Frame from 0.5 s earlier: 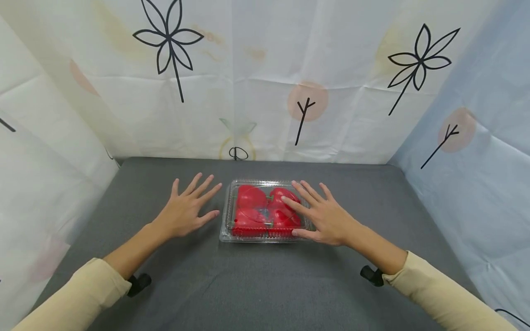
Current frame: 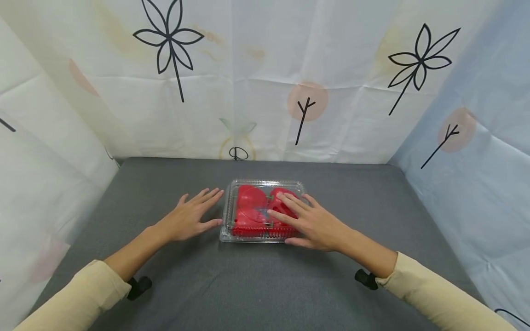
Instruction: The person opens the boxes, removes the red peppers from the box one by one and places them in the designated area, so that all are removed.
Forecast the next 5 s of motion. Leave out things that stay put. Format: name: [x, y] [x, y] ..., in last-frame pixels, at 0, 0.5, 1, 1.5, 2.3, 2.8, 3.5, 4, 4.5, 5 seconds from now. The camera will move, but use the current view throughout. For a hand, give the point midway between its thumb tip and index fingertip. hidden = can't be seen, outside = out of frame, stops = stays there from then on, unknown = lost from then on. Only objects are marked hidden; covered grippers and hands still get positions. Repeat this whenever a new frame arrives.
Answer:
left hand: [219, 208] [220, 210] [222, 213] [221, 213] [220, 217] stops
right hand: [277, 230] [268, 235] [259, 238] [251, 242] [242, 245] [239, 244] stops

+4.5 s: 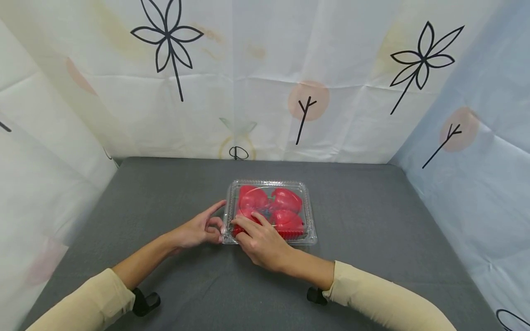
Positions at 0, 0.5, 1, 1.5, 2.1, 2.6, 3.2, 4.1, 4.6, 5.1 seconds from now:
right hand: [234, 244] [237, 243] [236, 243] [237, 240] [275, 230] [287, 226] [292, 224] [297, 226] stops

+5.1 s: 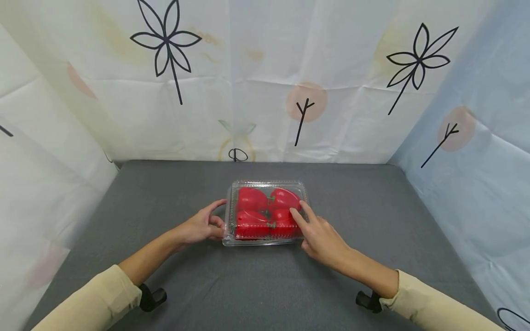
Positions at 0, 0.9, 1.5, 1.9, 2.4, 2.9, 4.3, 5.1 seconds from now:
right hand: [297, 225] [296, 225] [299, 224] [303, 205] [308, 179] [307, 160] [300, 175] [297, 184]

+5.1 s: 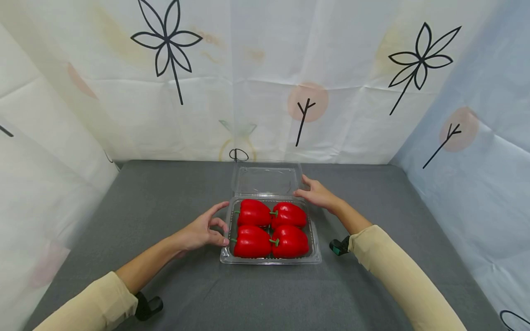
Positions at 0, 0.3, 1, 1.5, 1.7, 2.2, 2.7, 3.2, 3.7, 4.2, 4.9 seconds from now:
right hand: [298, 184] [299, 183] [297, 209] [293, 229] [292, 234] [287, 240] [286, 242] [286, 242] [287, 242] [288, 240] [288, 237]

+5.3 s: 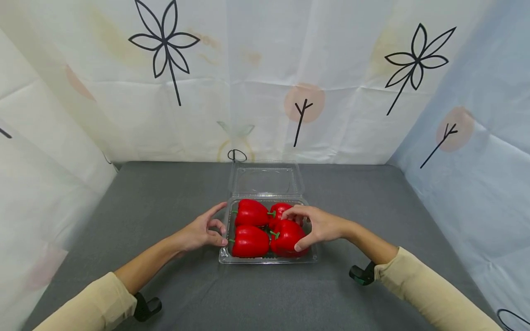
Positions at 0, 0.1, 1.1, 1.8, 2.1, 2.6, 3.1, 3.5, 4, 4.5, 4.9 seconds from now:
red bell pepper: [288, 238] [289, 238] [300, 222] [318, 192] [335, 181] [351, 179] [360, 181] stops
right hand: [287, 234] [288, 234] [297, 214] [318, 186] [337, 174] [354, 172] [364, 174] [365, 178] [364, 180] [362, 178] [342, 178]

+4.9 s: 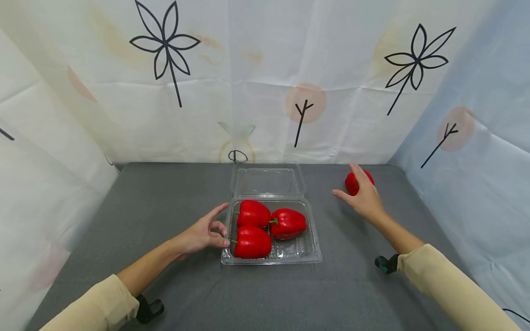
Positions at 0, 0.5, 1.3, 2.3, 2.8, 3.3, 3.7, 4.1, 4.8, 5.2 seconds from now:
red bell pepper: [289, 224] [289, 224] [289, 224] [287, 225] [287, 223] [295, 211] [314, 191] [326, 183] [336, 184] [334, 188]
right hand: [343, 178] [311, 197] [288, 222] [287, 222] [287, 220] [296, 207] [315, 188] [327, 179] [339, 179] [335, 184]

